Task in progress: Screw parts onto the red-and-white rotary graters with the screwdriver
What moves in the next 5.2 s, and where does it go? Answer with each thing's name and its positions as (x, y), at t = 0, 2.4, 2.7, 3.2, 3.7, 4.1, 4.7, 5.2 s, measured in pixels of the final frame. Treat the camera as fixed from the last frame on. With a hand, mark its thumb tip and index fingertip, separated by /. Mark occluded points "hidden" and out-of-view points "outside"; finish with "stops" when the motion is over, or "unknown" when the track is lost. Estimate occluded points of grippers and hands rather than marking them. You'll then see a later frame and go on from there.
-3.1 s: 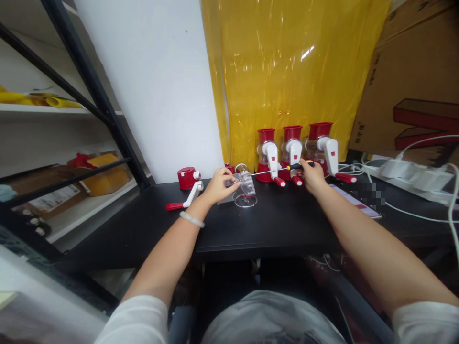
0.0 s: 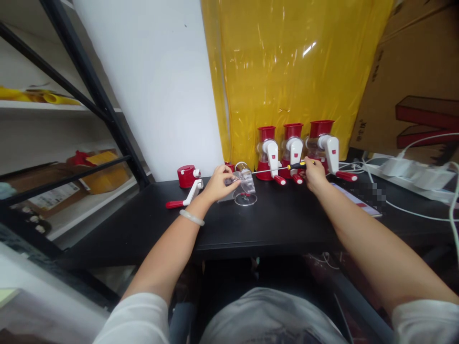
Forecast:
right hand: (302, 154)/(306, 161) (305, 153)/(309, 155) (303, 154)/(309, 154) (305, 153)/(310, 157) (303, 155)/(310, 153) stops

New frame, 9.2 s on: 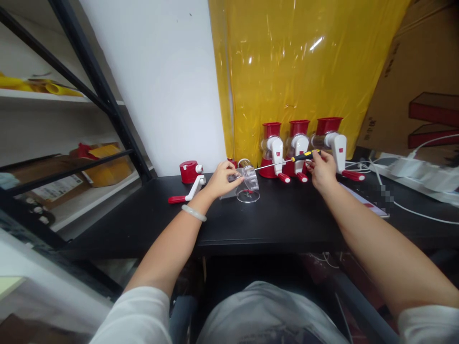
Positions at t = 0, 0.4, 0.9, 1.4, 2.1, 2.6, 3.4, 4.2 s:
right hand: (312, 149)/(316, 152) (311, 152)/(315, 151) (309, 154)/(314, 152) (308, 152)/(313, 153) (306, 158)/(317, 150) (311, 154)/(316, 151) (314, 152)/(315, 155) (309, 151)/(315, 155)

